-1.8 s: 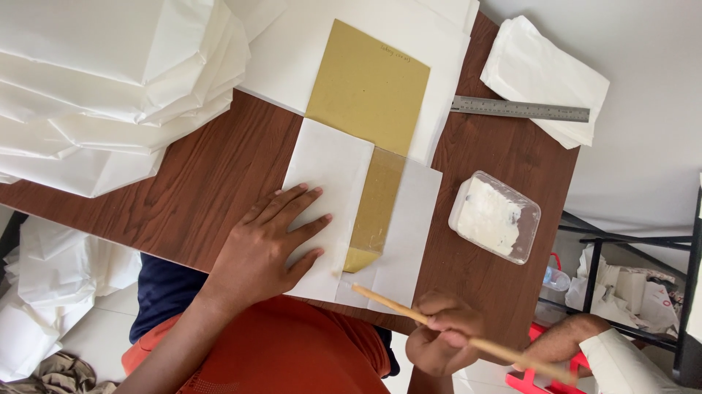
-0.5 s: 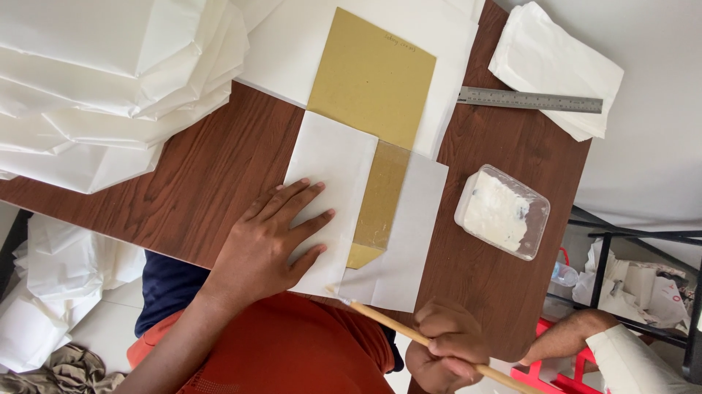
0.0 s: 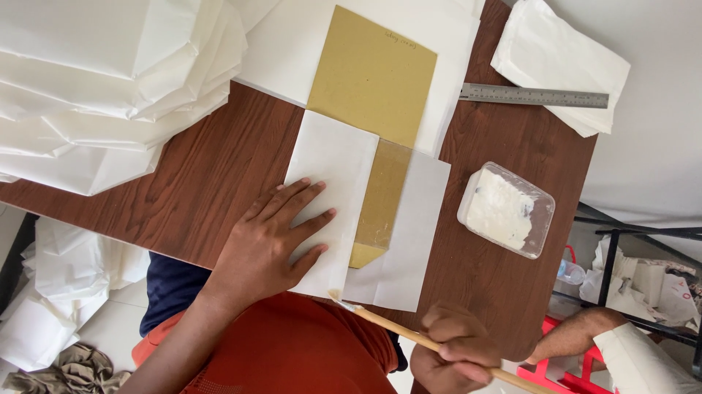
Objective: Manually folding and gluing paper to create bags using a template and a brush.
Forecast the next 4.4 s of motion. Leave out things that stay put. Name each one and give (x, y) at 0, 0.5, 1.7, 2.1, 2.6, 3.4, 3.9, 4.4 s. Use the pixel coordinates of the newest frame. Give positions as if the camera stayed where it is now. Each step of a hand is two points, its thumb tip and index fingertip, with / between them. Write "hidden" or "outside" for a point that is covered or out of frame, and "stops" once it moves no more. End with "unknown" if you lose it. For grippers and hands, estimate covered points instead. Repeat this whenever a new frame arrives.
wooden-handled glue brush: (441, 347) (449, 341) (472, 342) (458, 346) (456, 323) (536, 242) (522, 237) (518, 235)
white paper sheet folded into a bag: (355, 212) (355, 212) (355, 213) (354, 217) (355, 221) (356, 232) (365, 236) (352, 225)
left hand: (325, 241)/(331, 214) (325, 242)/(330, 214) (327, 241)/(332, 215) (325, 244)/(333, 216) (324, 247)/(331, 219) (324, 257)/(332, 226) (331, 257)/(337, 223) (344, 189)/(342, 169)
right hand: (478, 368)/(446, 350) (514, 385)/(485, 359) (495, 363)/(463, 339) (476, 363)/(446, 342) (482, 344)/(453, 327) (580, 264)/(533, 275) (583, 261)/(520, 283) (465, 270)/(465, 266)

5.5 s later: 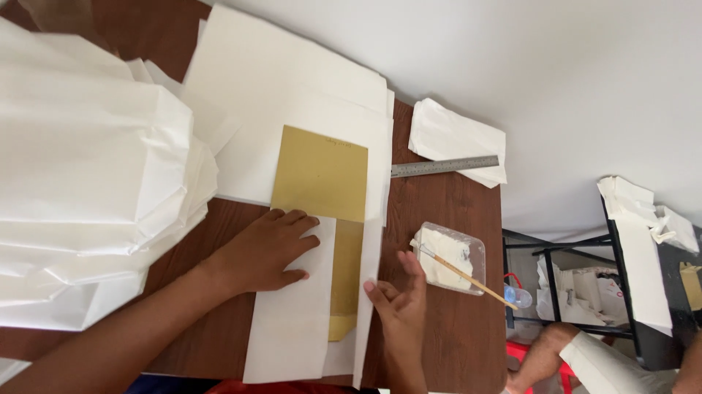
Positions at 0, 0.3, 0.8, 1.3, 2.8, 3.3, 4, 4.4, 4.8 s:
left hand: (305, 275)/(311, 247) (306, 275)/(309, 247) (306, 276)/(310, 248) (307, 275)/(311, 248) (305, 265)/(320, 248) (308, 248)/(322, 240) (310, 244)/(330, 228) (313, 247)/(330, 229) (319, 245)/(336, 237)
right hand: (369, 286)/(402, 255) (349, 274)/(354, 278) (335, 271)/(343, 276) (335, 271)/(343, 276) (337, 272)/(333, 255) (330, 280)/(336, 249) (326, 343)/(325, 298) outside/(314, 355) outside/(353, 359)

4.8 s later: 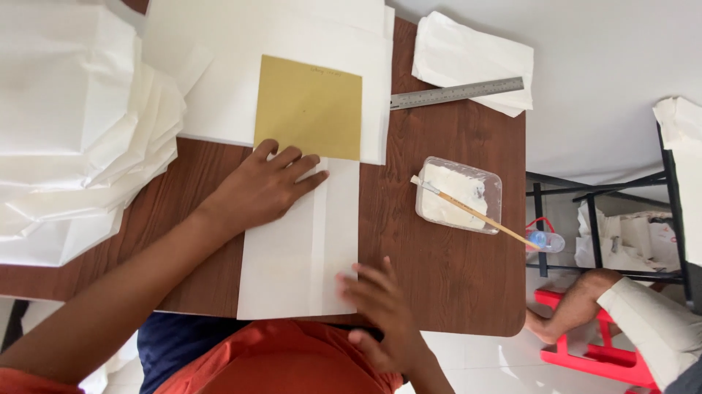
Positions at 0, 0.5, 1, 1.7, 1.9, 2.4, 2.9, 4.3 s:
white paper sheet folded into a bag: (302, 235) (307, 234) (309, 237) (302, 251) (302, 257) (299, 250) (297, 239) (296, 232)
left hand: (303, 182)/(322, 173) (282, 315)/(297, 278) (253, 302)/(294, 270) (274, 277)/(293, 248) (300, 304)/(304, 267) (295, 256)/(309, 259) (310, 286)/(293, 280) (287, 229)/(283, 233)
right hand: (351, 328)/(339, 294) (379, 266)/(372, 247) (381, 269)/(371, 252) (339, 282)/(336, 273) (338, 278)/(335, 273) (335, 272)/(332, 270) (336, 264)/(332, 266) (318, 239)/(318, 244)

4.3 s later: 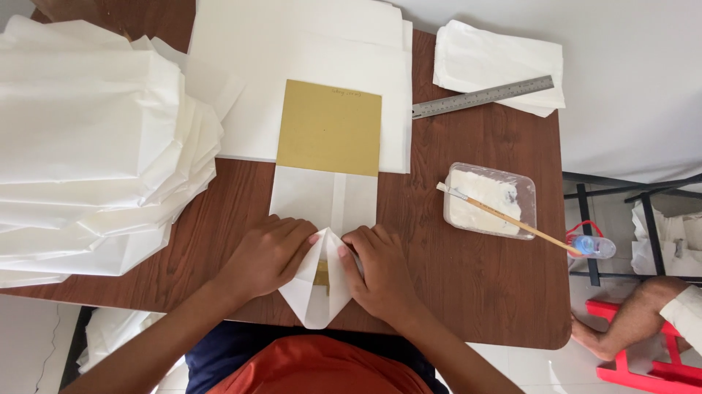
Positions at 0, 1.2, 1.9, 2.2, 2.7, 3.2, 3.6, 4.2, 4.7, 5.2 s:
wooden-handled glue brush: (507, 219) (507, 219) (507, 219) (507, 219) (507, 219) (507, 219) (507, 219) (507, 219) (502, 222) (592, 257)
white paper sheet folded into a bag: (322, 241) (325, 224) (327, 229) (329, 233) (328, 237) (324, 243) (324, 245) (329, 242) (349, 236) (348, 234)
left hand: (314, 238)/(311, 242) (319, 213)/(314, 217) (313, 226)/(326, 214) (310, 232)/(330, 216) (309, 234)/(334, 210) (309, 238)/(331, 210) (311, 240)/(333, 217) (313, 237)/(335, 216) (335, 264)/(354, 218) (336, 252)/(349, 221)
right hand: (344, 247)/(345, 252) (333, 219)/(336, 223) (335, 215)/(348, 217) (339, 227)/(349, 223) (305, 377)/(301, 301) (329, 337)/(330, 294) (336, 302)/(336, 270) (410, 245)/(403, 225) (572, 243)/(539, 235) (641, 285)/(608, 268)

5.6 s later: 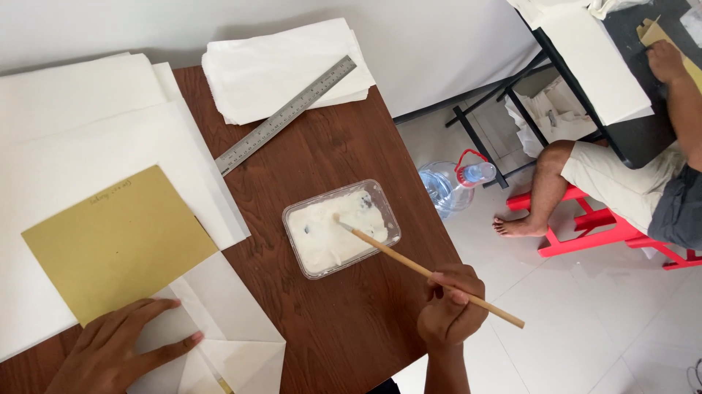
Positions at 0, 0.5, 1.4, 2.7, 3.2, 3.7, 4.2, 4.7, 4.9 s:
wooden-handled glue brush: (428, 273) (419, 265) (402, 276) (361, 328) outside (308, 374) outside outside outside
white paper sheet folded into a bag: (208, 345) (203, 350) (207, 357) (203, 373) stops
left hand: outside/(202, 333) outside/(200, 341) outside/(198, 340) outside/(197, 348) outside/(196, 346) outside/(196, 344) outside/(193, 335) stops
right hand: (463, 290)/(437, 275) (464, 280)/(437, 271) (468, 286)/(439, 280) (415, 327)/(397, 318) outside/(331, 392) (347, 376)/(344, 358) outside outside outside

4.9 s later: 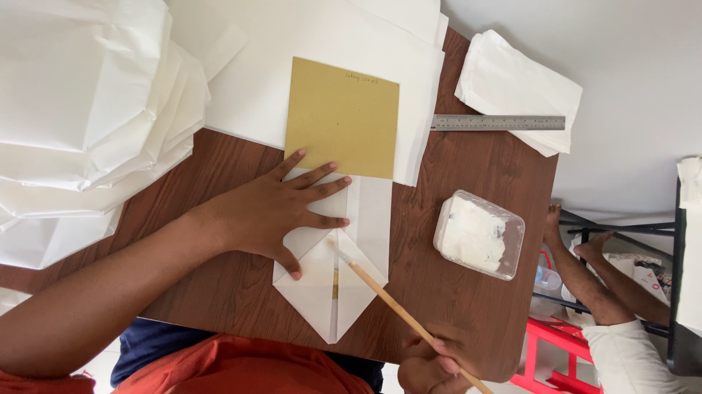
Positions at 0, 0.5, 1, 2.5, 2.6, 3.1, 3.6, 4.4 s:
wooden-handled glue brush: (411, 322) (438, 321) (449, 321) (491, 326) (470, 316) (453, 305) (441, 314) (431, 334)
left hand: (298, 280)/(348, 224) (299, 281)/(340, 229) (297, 280)/(340, 229) (299, 282)/(340, 231) (299, 282)/(341, 230) (299, 281)/(348, 213) (299, 281)/(346, 209) (285, 284)/(341, 211)
right hand: (460, 364)/(443, 345) (479, 363)/(467, 341) (487, 353)/(468, 337) (536, 351)/(510, 335) (517, 348)/(496, 327) (495, 338)/(477, 319) (485, 349)/(467, 329) (475, 375)/(454, 351)

